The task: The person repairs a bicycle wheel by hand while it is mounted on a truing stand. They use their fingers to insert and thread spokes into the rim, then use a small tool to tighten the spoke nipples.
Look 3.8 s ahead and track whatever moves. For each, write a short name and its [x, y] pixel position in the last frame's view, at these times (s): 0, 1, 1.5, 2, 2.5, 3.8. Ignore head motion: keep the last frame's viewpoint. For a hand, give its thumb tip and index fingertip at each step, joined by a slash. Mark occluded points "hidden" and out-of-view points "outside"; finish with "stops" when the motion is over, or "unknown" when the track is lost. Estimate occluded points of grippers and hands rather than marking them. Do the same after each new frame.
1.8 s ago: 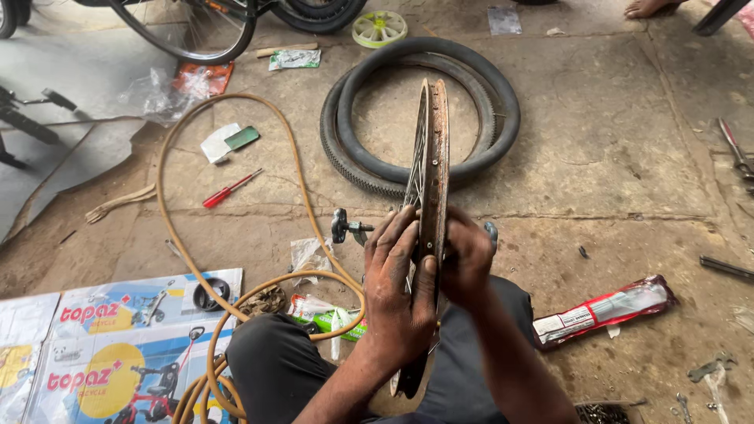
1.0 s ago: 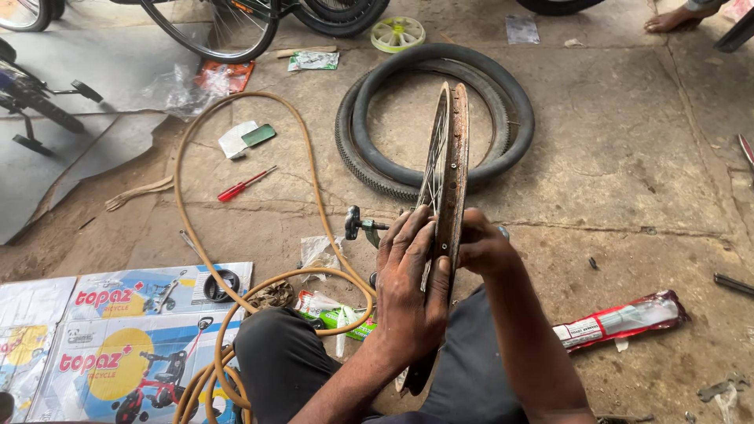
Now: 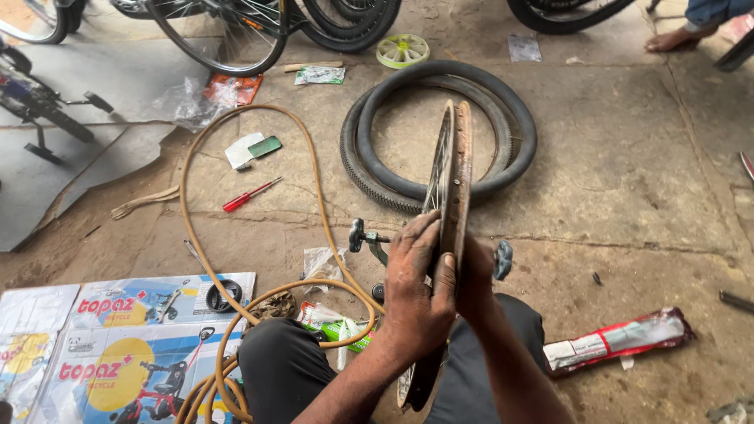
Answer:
rusty spoked bicycle wheel: [441, 252] [444, 250] [452, 248] [454, 239] [452, 243] [445, 254]
left hand: [447, 258]/[442, 221] [447, 260]/[441, 221] [452, 288]/[449, 258] [448, 291]/[451, 273] [451, 300]/[450, 282] [455, 259]/[450, 225]
right hand: [439, 249]/[443, 229] [446, 263]/[451, 238] [455, 220]/[454, 220] [475, 203]/[446, 195] [448, 218]/[465, 213] [473, 260]/[458, 249]

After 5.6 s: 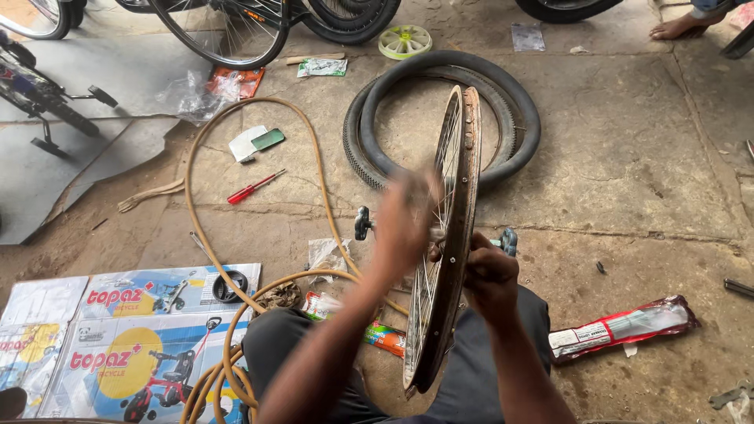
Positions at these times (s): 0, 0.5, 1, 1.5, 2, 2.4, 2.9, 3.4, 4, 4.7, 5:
small round metal spoke wrench: hidden hidden hidden hidden hidden hidden hidden [437, 227] [443, 230] [440, 225] [441, 192]
left hand: [426, 185]/[431, 154] [482, 140]/[456, 76] [447, 259]/[440, 218] [447, 261]/[441, 221] [448, 270]/[442, 228] [448, 269]/[440, 223] [450, 261]/[443, 223] [446, 275]/[434, 234] [445, 308]/[440, 280] [445, 299]/[440, 277] [438, 262]/[445, 245]
right hand: [461, 278]/[458, 268] [466, 250]/[462, 242] [431, 258]/[430, 242] [455, 274]/[458, 266] [433, 264]/[430, 247] [452, 263]/[447, 241] [467, 277]/[455, 262] [431, 238]/[429, 224] [464, 249]/[434, 227] [454, 227]/[459, 218] [458, 203]/[458, 195]

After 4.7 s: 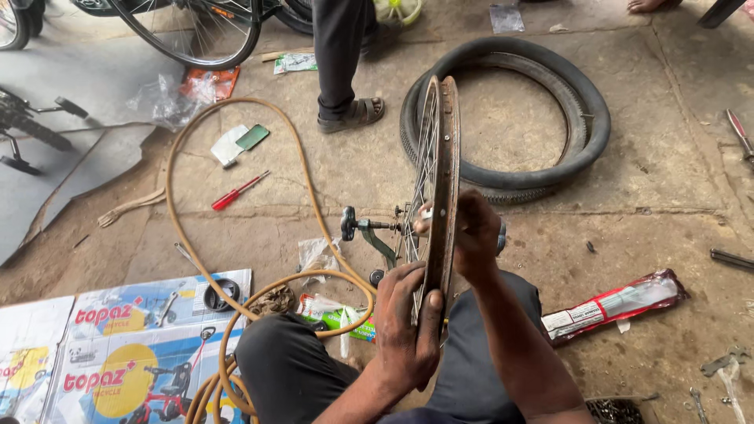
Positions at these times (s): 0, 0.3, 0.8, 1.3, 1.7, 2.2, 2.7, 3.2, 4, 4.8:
small round metal spoke wrench: [426, 214] [425, 181] hidden hidden hidden hidden hidden hidden hidden hidden
left hand: [435, 290]/[428, 268] [425, 253]/[431, 235] [430, 235]/[424, 204] [432, 238]/[423, 203] [438, 239]/[431, 204] [440, 241]/[431, 206] [439, 237]/[432, 204] [439, 239]/[432, 204] [437, 241]/[433, 206] [435, 244]/[429, 210]
right hand: [440, 216]/[444, 206] [442, 191]/[442, 183] [431, 243]/[424, 233] [412, 243]/[413, 232] [436, 256]/[438, 244] [449, 265]/[445, 247] [445, 264]/[446, 250] [447, 260]/[443, 243] [438, 257]/[442, 243] [444, 266]/[441, 255]

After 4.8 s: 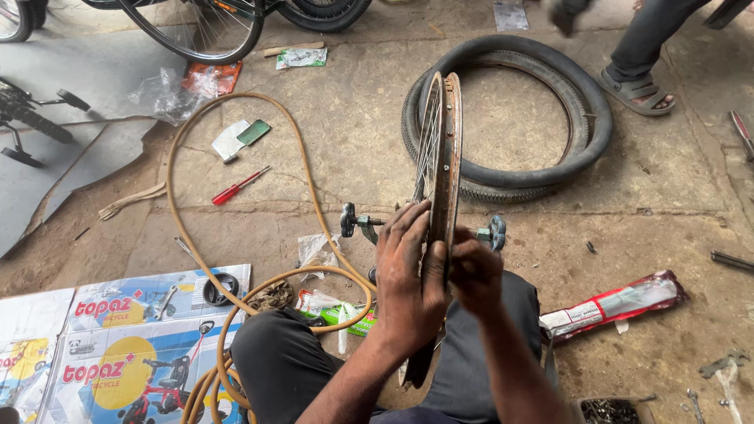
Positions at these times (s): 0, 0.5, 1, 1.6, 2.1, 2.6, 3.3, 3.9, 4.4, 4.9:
rusty spoked bicycle wheel: [434, 226] [437, 233] [439, 227] [446, 212] [434, 225] [424, 224] [407, 239] [420, 231] [413, 220] [413, 229]
left hand: [437, 242]/[430, 208] [440, 248]/[433, 212] [406, 266]/[427, 285] [422, 345]/[415, 339] [424, 355]/[426, 348] [416, 362]/[433, 358] [412, 275]/[408, 267] [432, 360]/[419, 352] [415, 351]/[423, 346] [411, 333]/[404, 327]
right hand: [445, 264]/[442, 253] [437, 260]/[423, 240] [428, 280]/[448, 282] [441, 333]/[436, 322] [426, 329]/[422, 323] [428, 343]/[420, 343] [449, 320]/[452, 308] [430, 325]/[428, 313] [419, 327]/[418, 323] [423, 354]/[419, 345]

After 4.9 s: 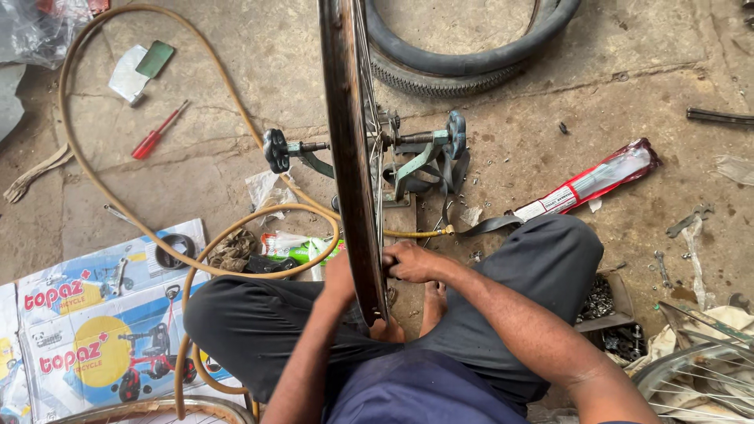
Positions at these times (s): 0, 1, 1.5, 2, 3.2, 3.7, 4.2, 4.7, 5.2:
small round metal spoke wrench: hidden [425, 186] [419, 187] [418, 189] [407, 208] [376, 247] [374, 250] [378, 247] [381, 244]
left hand: [372, 254]/[365, 249] [343, 266]/[345, 271] [370, 310]/[371, 284] [369, 299]/[368, 281] [327, 261]/[340, 251] [371, 230]/[366, 237] [372, 254]/[375, 246] [389, 267]/[376, 261] [388, 281]/[381, 268]
right hand: [388, 270]/[383, 262] [430, 185]/[426, 172] [425, 183]/[423, 174] [423, 185]/[420, 177] [410, 212]/[409, 201] [386, 246]/[383, 240] [378, 258]/[380, 255] [382, 236]/[381, 232] [380, 243]/[378, 241]

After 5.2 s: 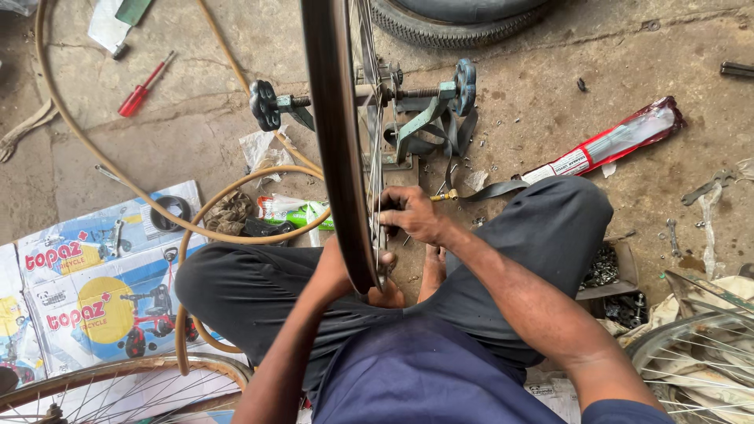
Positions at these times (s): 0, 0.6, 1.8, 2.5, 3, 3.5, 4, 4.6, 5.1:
rusty spoked bicycle wheel: [342, 104] [350, 103] [335, 101] [342, 101] [341, 97] [341, 92] [329, 97] [359, 87] [365, 78]
left hand: [385, 255]/[379, 242] [375, 260]/[376, 245] [365, 212]/[366, 193] [359, 221]/[358, 220] [357, 245]/[372, 235] [369, 256]/[381, 235] [354, 251]/[373, 235] [338, 231]/[372, 208] [353, 226]/[374, 209]
right hand: [377, 216]/[375, 214] [383, 225]/[384, 225] [383, 210]/[380, 194] [380, 221]/[373, 214] [374, 221]/[370, 216] [374, 210]/[370, 204] [371, 213]/[369, 208] [381, 199]/[373, 192] [384, 198]/[374, 191]

